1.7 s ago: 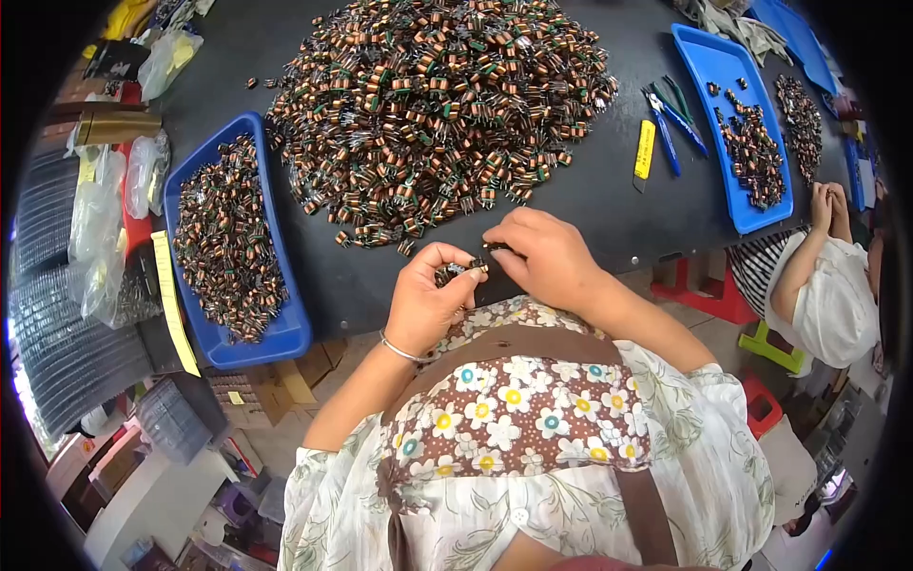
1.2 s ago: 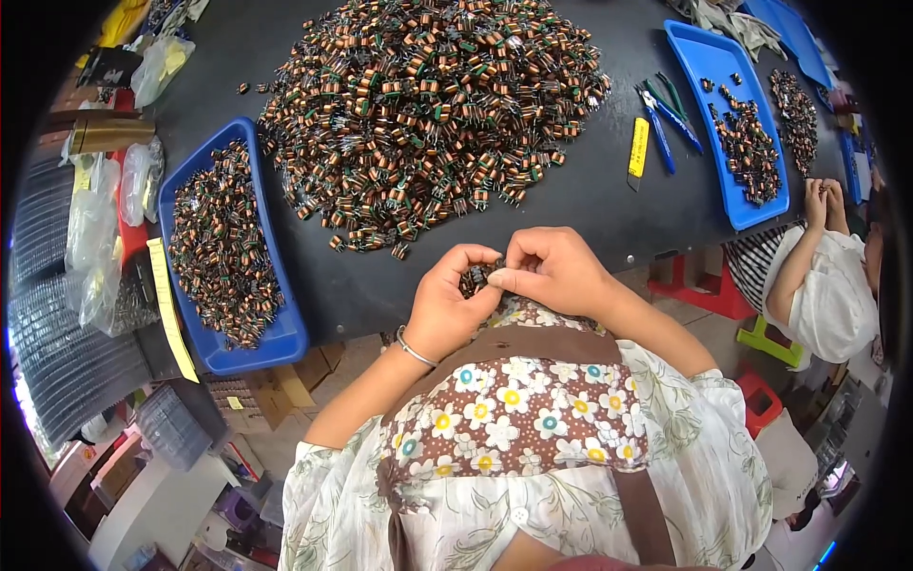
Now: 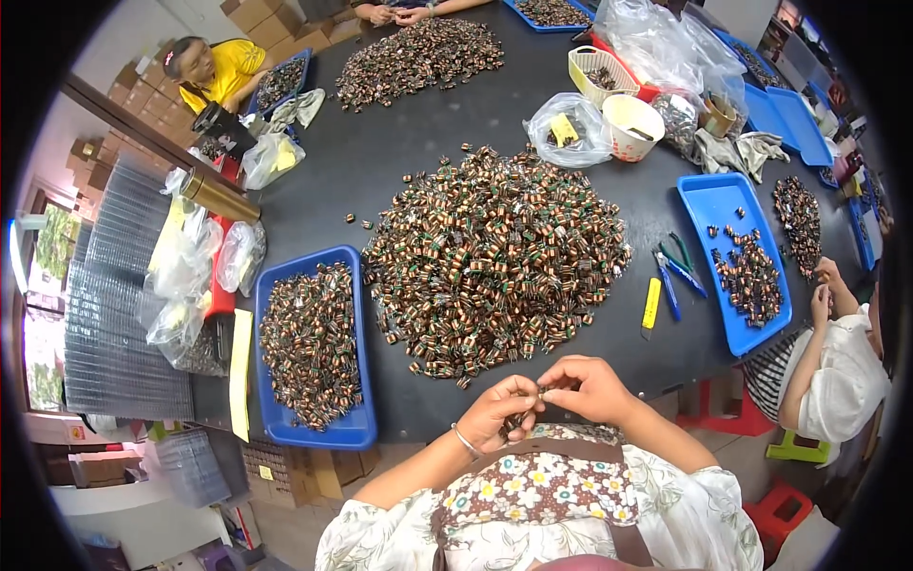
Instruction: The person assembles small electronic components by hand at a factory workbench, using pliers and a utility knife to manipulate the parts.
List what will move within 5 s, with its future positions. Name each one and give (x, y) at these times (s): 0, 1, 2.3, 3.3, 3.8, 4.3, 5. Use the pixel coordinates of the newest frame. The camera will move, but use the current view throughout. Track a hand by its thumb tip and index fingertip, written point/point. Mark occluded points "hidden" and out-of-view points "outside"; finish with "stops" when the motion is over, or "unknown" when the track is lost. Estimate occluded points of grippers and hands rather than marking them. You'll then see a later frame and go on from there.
handful of copper coils: (515, 418) (521, 399) (518, 426) (526, 421) (518, 422) (525, 418) (498, 415)
left hand: (528, 392)/(532, 397) (534, 402)/(536, 394) (529, 400)/(536, 410) (539, 399)/(541, 397) (533, 397)/(532, 394) (535, 396)/(534, 391) (507, 391)/(504, 386)
right hand: (549, 393)/(545, 380) (594, 348)/(588, 342) (555, 396)/(552, 384) (566, 374)/(560, 368) (564, 367)/(563, 352) (545, 399)/(539, 386) (567, 359)/(568, 350)

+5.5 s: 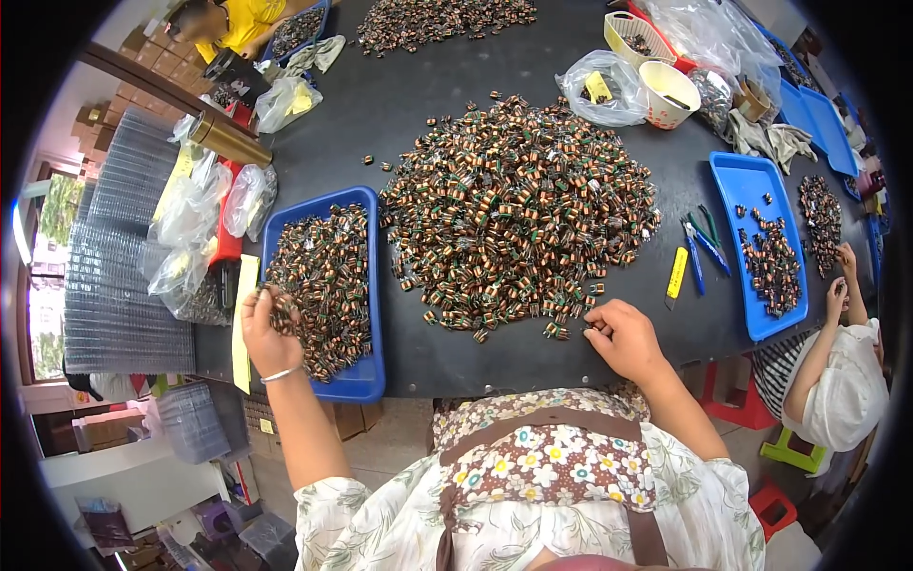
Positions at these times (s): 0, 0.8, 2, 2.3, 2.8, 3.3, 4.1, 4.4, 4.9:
handful of copper coils: hidden (559, 372) (548, 363) (547, 362) (538, 364) (547, 372) (541, 360) stops
left hand: (262, 293)/(265, 287) (562, 375)/(565, 363) (557, 367)/(556, 358) (560, 367)/(557, 359) (556, 367)/(551, 359) (551, 358)/(556, 356) (555, 362)/(556, 356) stops
right hand: (594, 333)/(596, 319) (571, 374)/(569, 366) (604, 319)/(602, 311) (595, 344)/(600, 338) (571, 340)/(569, 329) (575, 368)/(569, 368) (596, 330)/(595, 318) (577, 361)/(572, 351) (586, 344)/(583, 336)

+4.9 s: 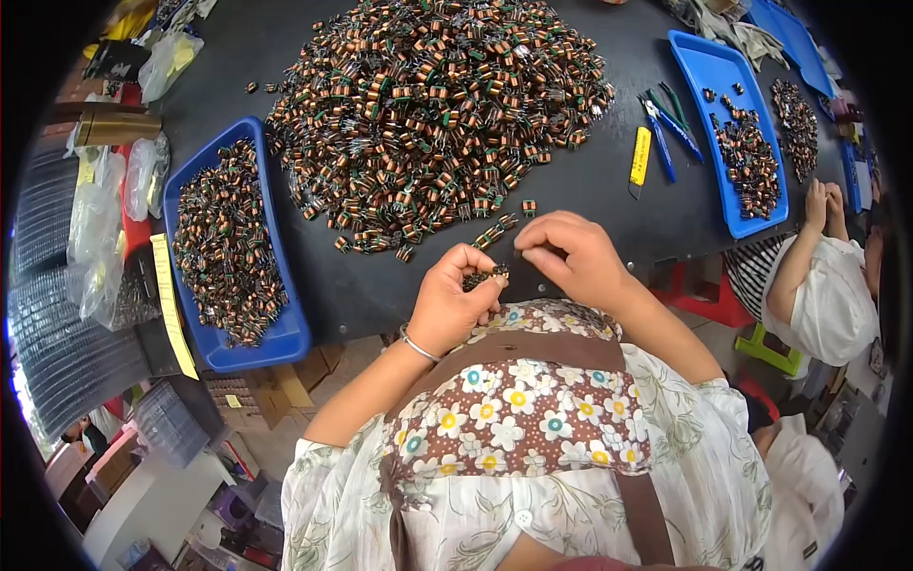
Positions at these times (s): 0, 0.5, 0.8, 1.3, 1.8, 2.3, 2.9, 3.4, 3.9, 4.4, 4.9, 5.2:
handful of copper coils: (482, 277) (485, 276) (486, 271) (470, 312) (482, 274) (464, 280) (457, 283) (460, 298) (467, 284) (456, 281) stops
left hand: (500, 280)/(492, 269) (504, 278)/(497, 272) (505, 277)/(496, 266) (480, 267)/(483, 300) (498, 280)/(499, 271) (479, 279)/(487, 268) (476, 281)/(476, 274) (479, 280)/(480, 262) (478, 283)/(475, 273) (471, 280)/(468, 273) stops
right hand: (535, 248)/(530, 239) (547, 223)/(540, 211) (526, 263)/(532, 260) (522, 227)/(516, 215) (500, 267)/(490, 259) (509, 251)/(496, 240) (512, 256)/(506, 250) (502, 267)/(497, 257) (494, 256)/(484, 246) (497, 256)/(493, 244) (503, 274)/(499, 263) (507, 292)/(507, 279)

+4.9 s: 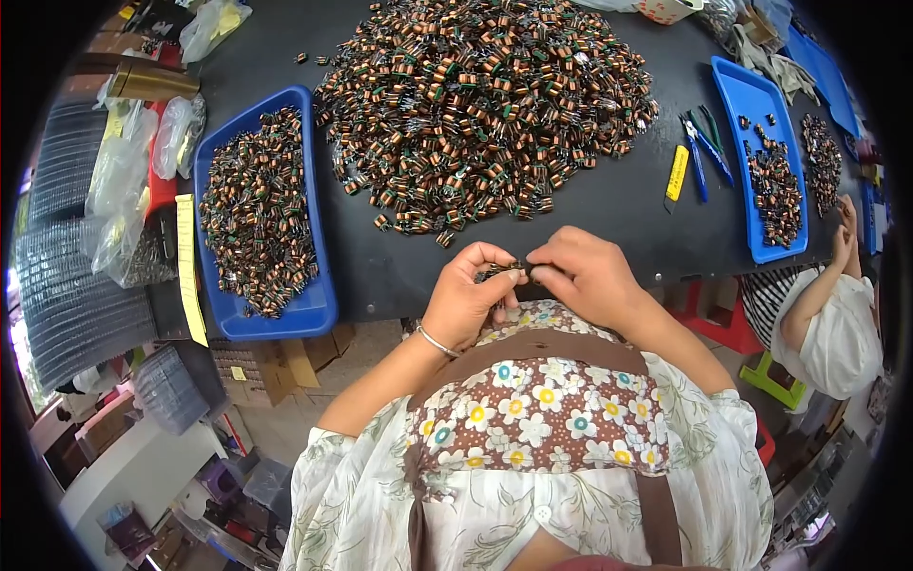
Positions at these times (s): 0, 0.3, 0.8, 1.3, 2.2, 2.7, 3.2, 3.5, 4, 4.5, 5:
handful of copper coils: (496, 271) (496, 273) (506, 275) (502, 267) (427, 246) hidden hidden hidden hidden hidden hidden
handful of copper coils: hidden hidden hidden hidden hidden hidden (521, 228) (522, 264) (533, 266) (533, 281) (525, 292)
left hand: (514, 273)/(509, 263) (512, 274)/(506, 263) (524, 282)/(521, 272) (520, 274)/(514, 265) (449, 243)/(439, 235) (352, 231)/(354, 212) (524, 238)/(511, 222) (518, 264)/(514, 254) (532, 274)/(535, 259) (531, 277)/(530, 280) (536, 297)/(534, 296)
right hand: (544, 269)/(541, 258) (543, 287)/(546, 274) (543, 253)/(542, 245) (558, 231)/(552, 220) (585, 219)/(565, 208) (557, 218)/(544, 209) (560, 223)/(552, 210) (558, 258)/(551, 240) (552, 268)/(544, 252) (548, 289)/(552, 276) (550, 303)/(555, 300)

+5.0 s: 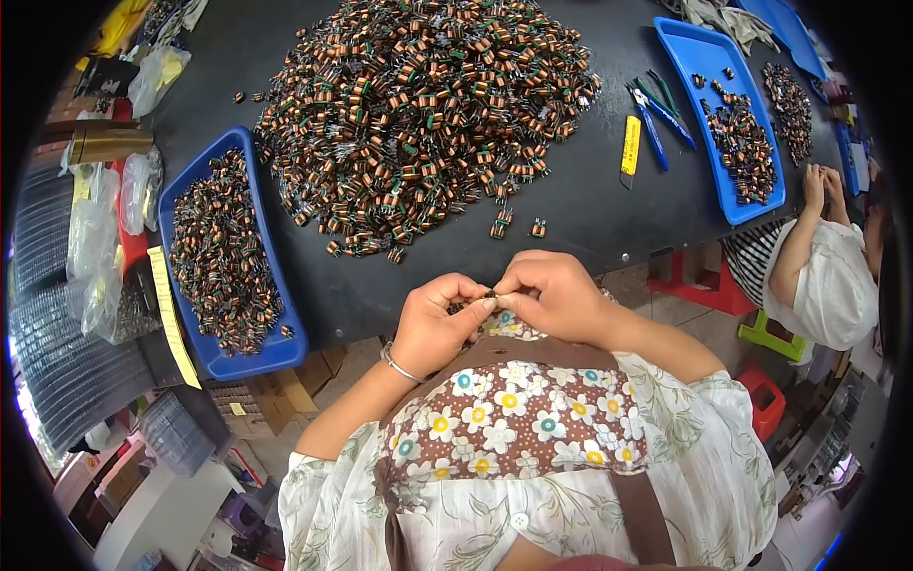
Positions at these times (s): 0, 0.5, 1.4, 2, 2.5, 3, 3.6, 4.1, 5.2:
handful of copper coils: (478, 298) (488, 280) (465, 258) (488, 268) (478, 278) (476, 276) (468, 271) (466, 272) (461, 271)
left hand: (490, 301)/(488, 301) (484, 271)/(483, 273) (484, 260)/(478, 241) (500, 270)/(500, 264) (491, 273)/(491, 264) (494, 275)/(494, 269) (490, 273)/(484, 267) (486, 272)/(479, 266) (483, 274)/(474, 266)
right hand: (505, 305)/(510, 302) (513, 277)/(511, 273) (547, 212)/(532, 200) (521, 270)/(510, 252) (532, 245)/(530, 227) (522, 233)/(510, 222) (505, 263)/(505, 255) (508, 263)/(507, 251) (505, 208)/(494, 193)

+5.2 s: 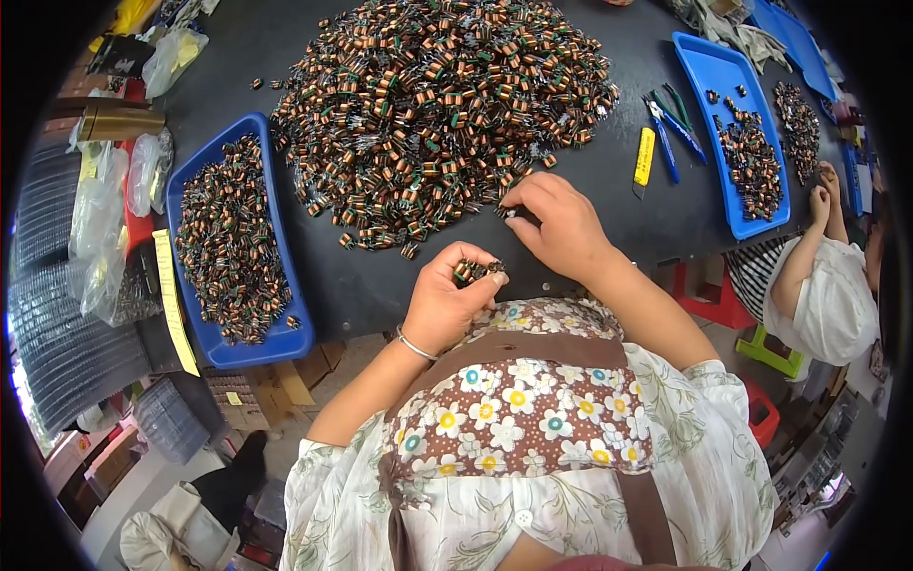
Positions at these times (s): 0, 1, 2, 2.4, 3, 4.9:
left hand: (497, 276)/(489, 267) (494, 277)/(490, 265) (495, 249)/(512, 266) (507, 247)/(509, 238) (508, 260)/(509, 250) (509, 267)/(502, 258)
right hand: (521, 212)/(512, 197) (517, 237)/(505, 224) (542, 185)/(533, 175) (522, 250)/(521, 238) (613, 138)/(606, 120) (528, 234)/(525, 226)

